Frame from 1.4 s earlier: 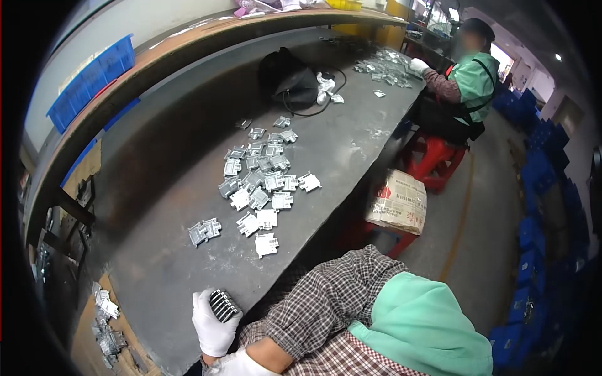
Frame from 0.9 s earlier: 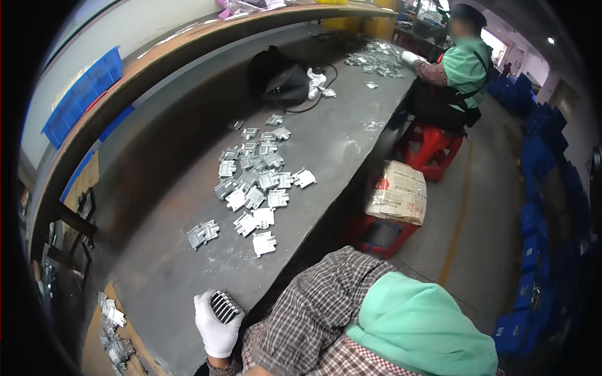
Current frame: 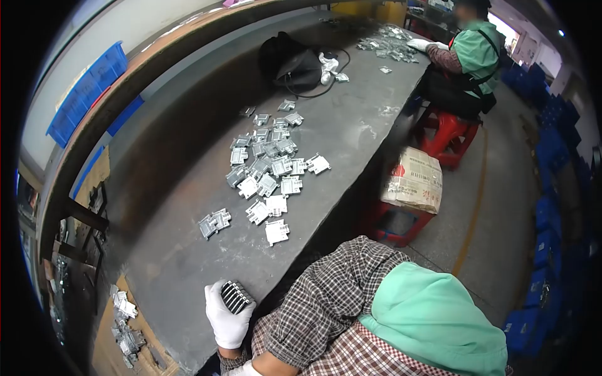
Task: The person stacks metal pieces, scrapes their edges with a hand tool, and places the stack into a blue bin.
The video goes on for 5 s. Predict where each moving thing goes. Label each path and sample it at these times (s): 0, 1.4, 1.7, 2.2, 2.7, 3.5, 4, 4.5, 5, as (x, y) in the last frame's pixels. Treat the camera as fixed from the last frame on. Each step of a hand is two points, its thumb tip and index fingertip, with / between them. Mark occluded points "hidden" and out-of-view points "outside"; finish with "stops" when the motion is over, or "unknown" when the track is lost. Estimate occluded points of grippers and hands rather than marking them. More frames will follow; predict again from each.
scraper with taped handle: hidden hidden (191, 307) (283, 242) (264, 254) (247, 243) (249, 249) (231, 245) (214, 254)
right hand: outside outside (198, 314)/(190, 298) (261, 253)/(263, 258) (242, 265)/(244, 267) (233, 253)/(240, 265) (235, 260)/(243, 271) (224, 262)/(233, 275) (213, 271)/(228, 281)

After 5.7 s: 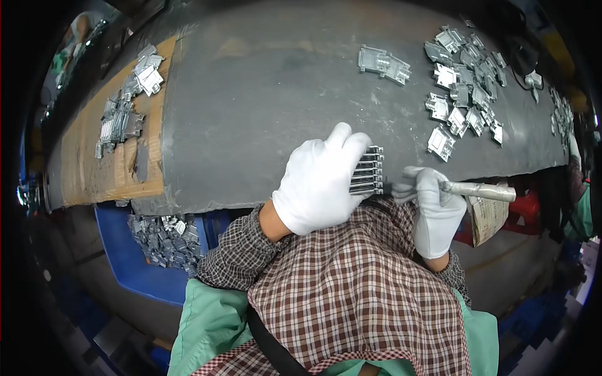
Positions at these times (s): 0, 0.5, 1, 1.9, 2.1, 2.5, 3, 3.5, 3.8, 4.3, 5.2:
stack of metal pieces: (366, 171) (366, 171) (368, 170) (369, 170) (368, 170) (370, 170) (370, 170) (370, 168) (370, 169) (374, 169) (379, 171)
scraper with taped handle: (454, 188) (450, 164) (442, 148) (452, 167) (450, 162) (447, 156) (448, 162) (449, 171) (451, 165) (462, 175) (448, 181)
left hand: (361, 186)/(365, 147) (362, 182)/(364, 146) (363, 184)/(365, 148) (364, 185)/(366, 148) (364, 183)/(366, 147) (365, 185)/(366, 147) (362, 184)/(367, 145) (363, 183)/(367, 143) (364, 183)/(368, 143) (368, 184)/(376, 145) (359, 185)/(382, 146)
right hand: (421, 169)/(405, 169) (413, 153)/(395, 162) (411, 146)/(392, 164) (423, 159)/(401, 171) (416, 155)/(396, 169) (429, 151)/(404, 169) (414, 157)/(396, 172) (427, 162)/(402, 174) (417, 160)/(398, 173) (430, 166)/(408, 177) (385, 189)/(382, 183)

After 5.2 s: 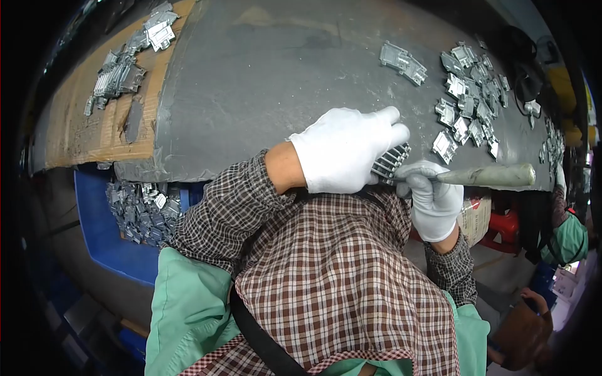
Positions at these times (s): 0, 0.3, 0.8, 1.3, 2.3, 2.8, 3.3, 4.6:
stack of metal pieces: (390, 161) (392, 165) (390, 161) (364, 152) (201, 88) (131, 79) (133, 69) (134, 72)
scraper with taped handle: (461, 177) (448, 136) (464, 164) (481, 149) (423, 171) (449, 168) (458, 153) (506, 104)
flat metal piece: (444, 147) (444, 147) (444, 147) (444, 147) (444, 147) (446, 143) (405, 135) (405, 135)
left hand: (367, 173)/(397, 137) (368, 175)/(394, 138) (374, 174)/(391, 139) (373, 179)/(391, 127) (229, 84)/(203, 60) (150, 75)/(124, 57) (156, 67)/(110, 48) (476, 101)/(479, 83)
right hand: (401, 176)/(396, 172) (407, 150)/(397, 169) (426, 160)/(408, 167) (472, 144)/(443, 152) (404, 145)/(408, 120) (442, 146)/(460, 141) (443, 128)/(450, 113) (504, 87)/(509, 82)

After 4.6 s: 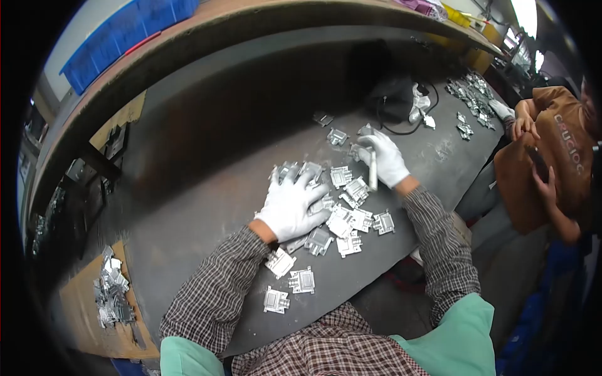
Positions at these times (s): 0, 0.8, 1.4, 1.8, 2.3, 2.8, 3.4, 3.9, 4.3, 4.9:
scraper with taped handle: (373, 165) (305, 143) (329, 262) (290, 316) (305, 308) (298, 321) (304, 316) (341, 330) (312, 315) (309, 312)
flat metal piece: hidden hidden hidden hidden hidden (267, 267) (267, 267) (266, 271) (266, 271) (272, 290)
left hand: (326, 214)/(324, 188) (321, 298)/(331, 266) (260, 297)/(246, 251) (246, 251)/(232, 224) (259, 224)/(236, 202) (226, 217)/(221, 213) (238, 238)/(232, 228) (254, 300)/(252, 286) (287, 299)/(277, 289) (265, 295)/(263, 289)
right hand: (359, 152)/(361, 140) (287, 138)/(289, 129) (299, 259)/(297, 239) (277, 313)/(262, 290) (279, 282)/(275, 275) (284, 310)/(282, 298) (287, 305)/(285, 277) (296, 308)/(300, 304) (293, 300)/(293, 278) (295, 302)/(297, 277)

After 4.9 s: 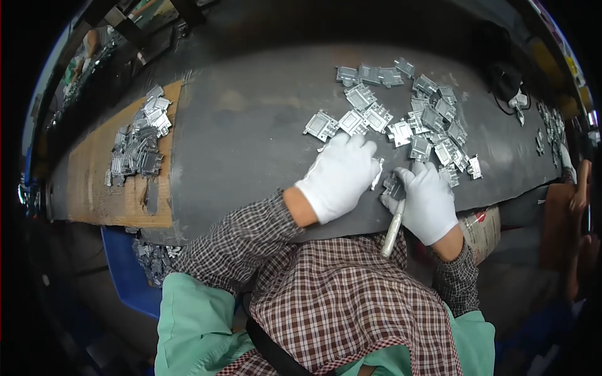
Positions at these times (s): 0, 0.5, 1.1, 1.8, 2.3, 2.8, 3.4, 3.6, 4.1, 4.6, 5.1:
scraper with taped handle: (398, 214) (371, 206) (375, 217) (367, 211) (373, 203) (378, 203) (342, 218) (371, 209) (334, 192) (366, 224) (372, 221)
stack of metal pieces: (392, 185) (358, 179) (364, 191) (348, 179) (361, 179) (369, 176) (325, 194) (354, 183) (314, 172) (352, 200) (354, 190)
flat metal piece: (321, 125) (321, 125) (321, 125) (318, 129) (304, 126) (288, 122) (307, 131) (307, 157) hidden hidden hidden
flat metal piece: (334, 147) (337, 158) (327, 189) hidden hidden hidden hidden hidden hidden hidden hidden
flat metal piece: (354, 123) (354, 123) (354, 123) (354, 123) (359, 136) (312, 183) hidden hidden hidden hidden hidden
flat metal piece: (360, 96) (360, 96) (360, 96) (360, 96) (360, 96) (360, 96) (360, 96) (360, 96) (360, 96) (364, 95) (314, 194)
left hand: (365, 176)/(367, 168) (324, 171)/(324, 158) (315, 205)/(315, 185) (302, 152)/(299, 135) (344, 136)/(348, 126) (314, 214)/(309, 202) (309, 143)/(311, 114) (308, 163)/(326, 128) (289, 115)/(294, 78) (365, 99)/(369, 90) (310, 175)/(287, 176)
right hand: (388, 199)/(403, 171) (357, 194)/(374, 170) (364, 207)/(371, 174) (343, 200)/(359, 169) (358, 196)/(372, 163) (354, 193)/(379, 167) (319, 209)/(332, 180) (347, 200)/(363, 173) (330, 174)/(324, 158) (369, 197)/(364, 184) (352, 206)/(358, 174)

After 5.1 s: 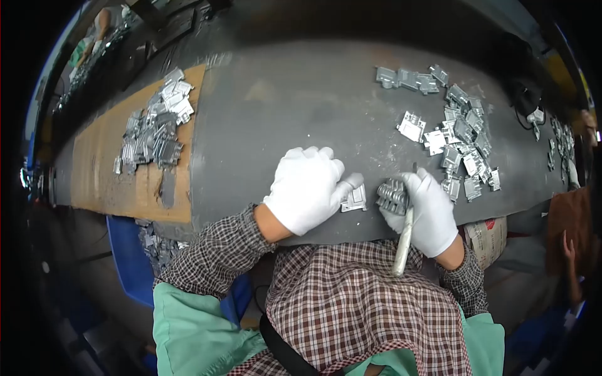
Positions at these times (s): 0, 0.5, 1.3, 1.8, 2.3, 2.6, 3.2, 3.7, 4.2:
scraper with taped handle: (407, 227) (373, 224) (416, 221) (386, 223) (408, 234) (393, 224) (385, 232) (442, 242) (403, 219)
stack of metal pieces: (392, 196) (349, 204) (395, 198) (374, 197) (391, 194) (377, 190) (381, 190) (394, 205) (393, 215)
flat metal piece: (386, 76) (386, 76) (388, 80) (353, 122) (359, 175) hidden hidden hidden hidden
left hand: (352, 178)/(327, 177) (289, 166)/(274, 169) (390, 89)/(388, 77) (345, 121)/(350, 99) (349, 174)/(347, 159) (352, 181)/(355, 177) (386, 216)/(385, 151) (389, 220)/(402, 183) (401, 218)/(410, 168)
right hand: (389, 211)/(398, 180) (362, 213)/(344, 186) (394, 209)/(390, 175) (374, 211)/(378, 178) (366, 204)/(388, 179) (353, 202)/(374, 175) (374, 213)/(399, 161) (439, 207)/(448, 172) (398, 188)/(409, 158)

